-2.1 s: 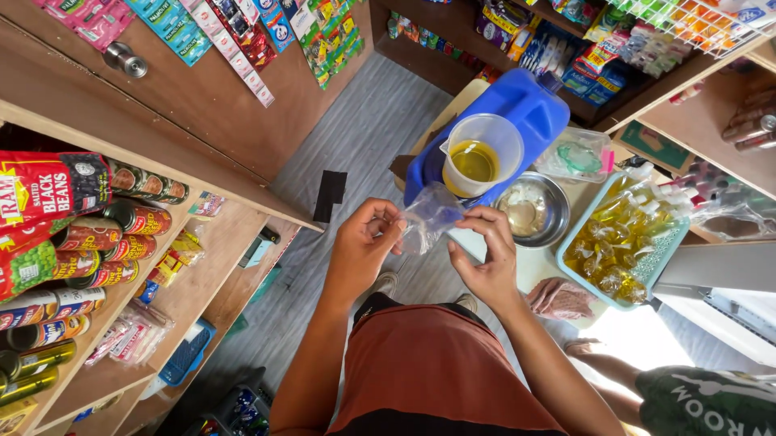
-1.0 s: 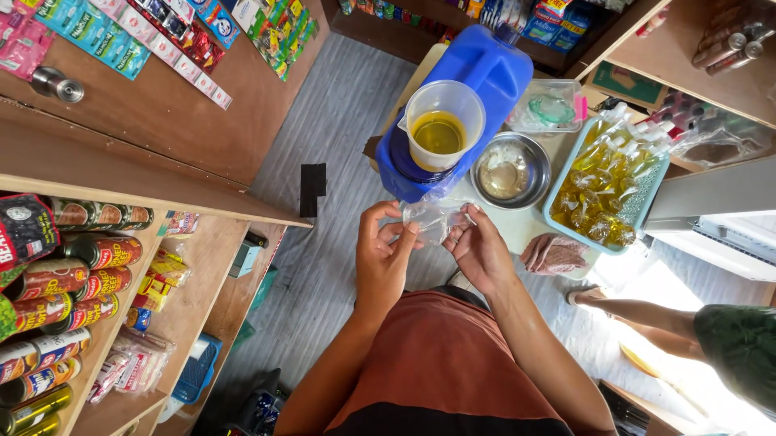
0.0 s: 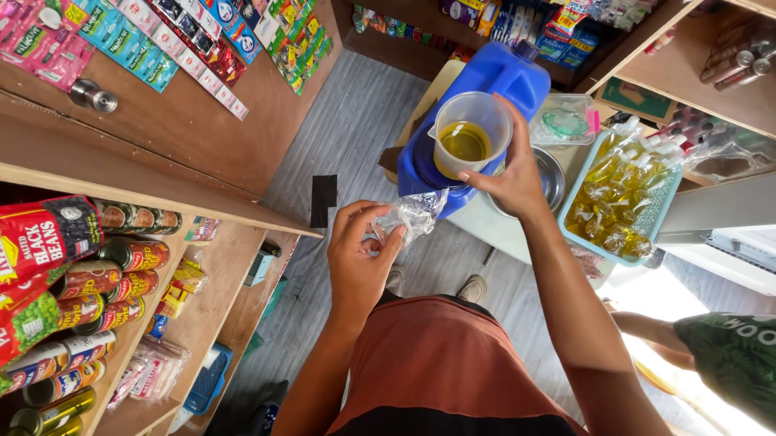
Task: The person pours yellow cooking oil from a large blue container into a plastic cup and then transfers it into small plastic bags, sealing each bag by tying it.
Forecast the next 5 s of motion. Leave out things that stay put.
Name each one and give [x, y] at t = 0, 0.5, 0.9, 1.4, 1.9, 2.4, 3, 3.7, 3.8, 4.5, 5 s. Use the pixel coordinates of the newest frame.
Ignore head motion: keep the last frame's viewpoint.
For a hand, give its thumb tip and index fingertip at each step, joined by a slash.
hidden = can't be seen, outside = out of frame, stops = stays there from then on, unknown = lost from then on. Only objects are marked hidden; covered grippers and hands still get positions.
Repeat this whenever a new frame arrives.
translucent plastic measuring cup: [470, 136] [511, 135] [606, 158] [658, 149] [645, 147] stops
small clear plastic bag: [410, 218] [442, 220] [532, 176] [586, 153] [579, 153] [582, 157] [586, 162] [590, 163] stops
left hand: [404, 230]/[391, 208] [450, 233]/[440, 200] [539, 189]/[537, 161] [575, 160]/[585, 153] [584, 167]/[579, 141] [586, 171]/[585, 142] [586, 173]/[584, 147] [593, 176]/[589, 147] stops
right hand: [459, 174]/[498, 99] [490, 170]/[527, 97] [581, 197]/[613, 128] [634, 182]/[663, 117] [622, 181]/[651, 117] [624, 187]/[648, 119] [634, 190]/[654, 121] stops

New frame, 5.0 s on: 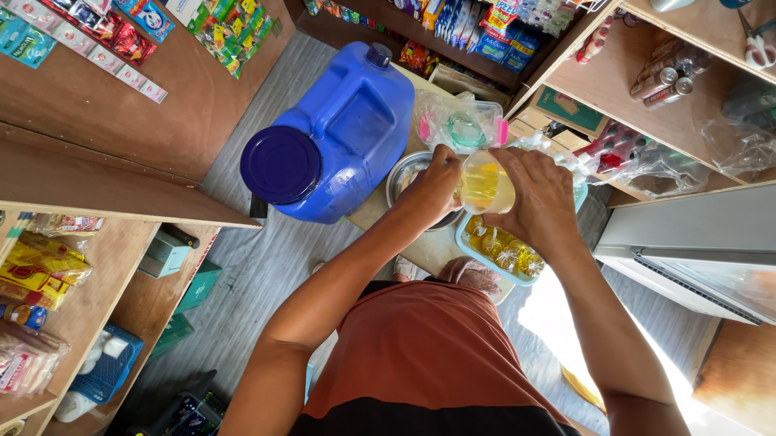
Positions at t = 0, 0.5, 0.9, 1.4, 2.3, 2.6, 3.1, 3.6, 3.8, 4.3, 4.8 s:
right hand: [486, 226]/[493, 150] [485, 225]/[491, 151] [485, 225]/[490, 150] [483, 228]/[488, 151] [483, 228]/[489, 155] [483, 228]/[487, 153] [481, 227]/[484, 154] [483, 228]/[482, 152] [483, 227]/[482, 151] [483, 225]/[479, 146] [483, 221]/[478, 142]

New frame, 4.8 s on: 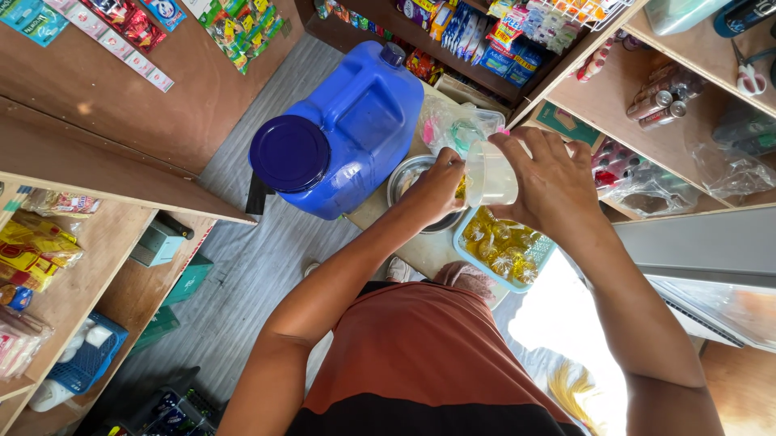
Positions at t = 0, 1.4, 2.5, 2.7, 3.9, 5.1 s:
translucent plastic measuring cup: [491, 174] [491, 172] [467, 138] [377, 129] [296, 123] [296, 123]
small clear plastic bag: [461, 187] [457, 189] [435, 196] [422, 200] [386, 212] [491, 204]
left hand: [463, 206]/[462, 174] [460, 205]/[459, 174] [439, 212]/[441, 170] [423, 221]/[419, 183] [382, 219]/[390, 198] [488, 188]/[490, 181]
right hand: [494, 218]/[496, 139] [493, 215]/[497, 139] [450, 189]/[477, 96] [373, 189]/[376, 86] [392, 205]/[402, 210] [511, 198]/[517, 202]

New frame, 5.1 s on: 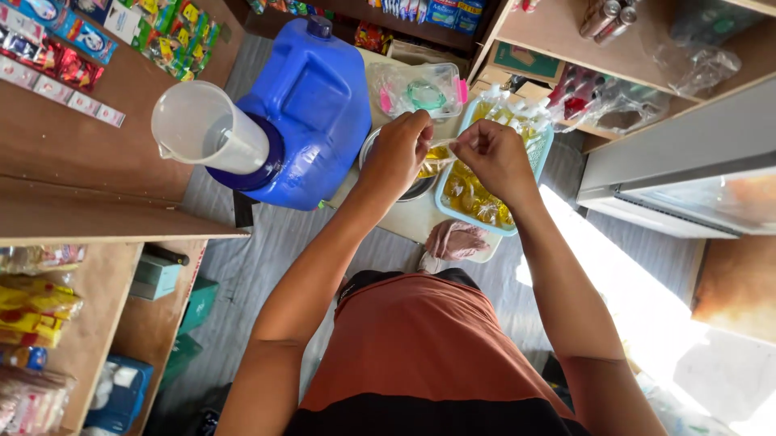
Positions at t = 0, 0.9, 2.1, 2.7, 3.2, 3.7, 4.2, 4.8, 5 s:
small clear plastic bag: [435, 159] [470, 166] [490, 164] [510, 167] [493, 178] [504, 180] [488, 193] [506, 176] [509, 174]
left hand: [427, 143]/[425, 135] [459, 151]/[451, 144] [476, 151]/[470, 149] [498, 160]/[491, 156] [484, 170]/[478, 166] [487, 175]/[481, 172] [471, 167]/[463, 165] [525, 186]/[526, 158] [525, 179]/[525, 160]
right hand: [454, 146]/[461, 148] [489, 149]/[501, 146] [508, 154]/[518, 152] [538, 159]/[540, 155] [515, 168]/[517, 166] [512, 193]/[513, 159] [505, 184]/[500, 177] [528, 165]/[521, 154] [522, 165]/[517, 152]

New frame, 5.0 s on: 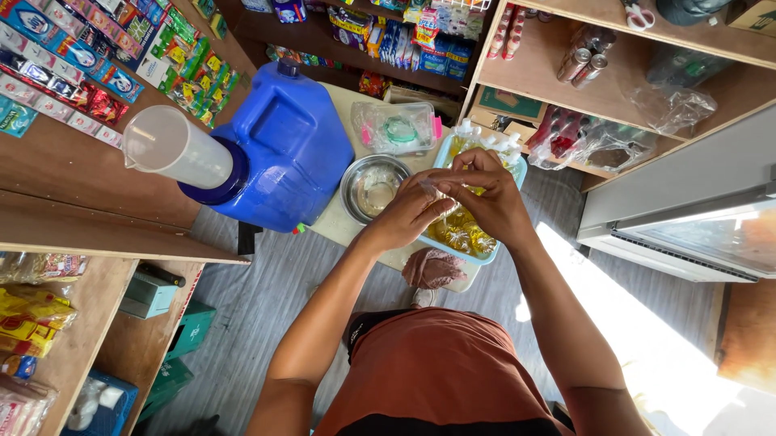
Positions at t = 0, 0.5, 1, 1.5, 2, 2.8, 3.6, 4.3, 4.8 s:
small clear plastic bag: [436, 200] [442, 197] [443, 206] [427, 208] [446, 206] [453, 196] [439, 208] stops
left hand: [451, 205]/[458, 188] [451, 191]/[462, 176] [450, 206]/[452, 204] [438, 209]/[448, 191] [464, 206]/[472, 200] [459, 173]/[477, 183] [436, 174]/[464, 174] [440, 170]/[466, 164] [441, 171]/[463, 161]
right hand: [444, 191]/[439, 179] [444, 196]/[439, 176] [438, 194]/[428, 190] [425, 187]/[407, 181] [438, 186]/[427, 191] [470, 206]/[457, 186] [425, 235]/[456, 191] [432, 239]/[463, 195] [459, 231]/[473, 190]

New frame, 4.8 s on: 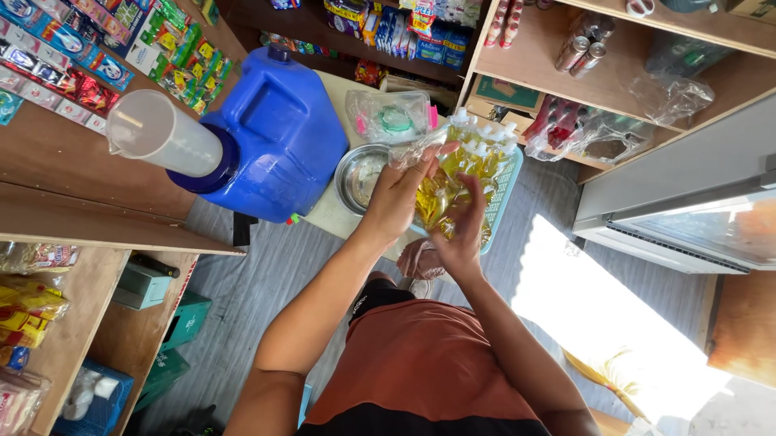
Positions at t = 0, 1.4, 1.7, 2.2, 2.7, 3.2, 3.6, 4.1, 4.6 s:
small clear plastic bag: [428, 190] [449, 190] [454, 201] [460, 198] [450, 216] [446, 219] [447, 197] [437, 205] [434, 201]
left hand: [430, 154]/[453, 145] [449, 187]/[451, 198] [452, 195]/[457, 196] [456, 194]/[444, 200] [458, 201]/[455, 203] [454, 218]/[461, 200] [469, 213]/[457, 159] [458, 221]/[455, 168] [458, 221]/[449, 172]
right hand: [449, 216]/[463, 175] [491, 140]/[468, 149] [441, 192]/[442, 179] [457, 192]/[453, 171] [472, 215]/[438, 186] [478, 212]/[468, 204] [451, 195]/[449, 199] [443, 199]/[441, 202] [447, 193]/[445, 196]

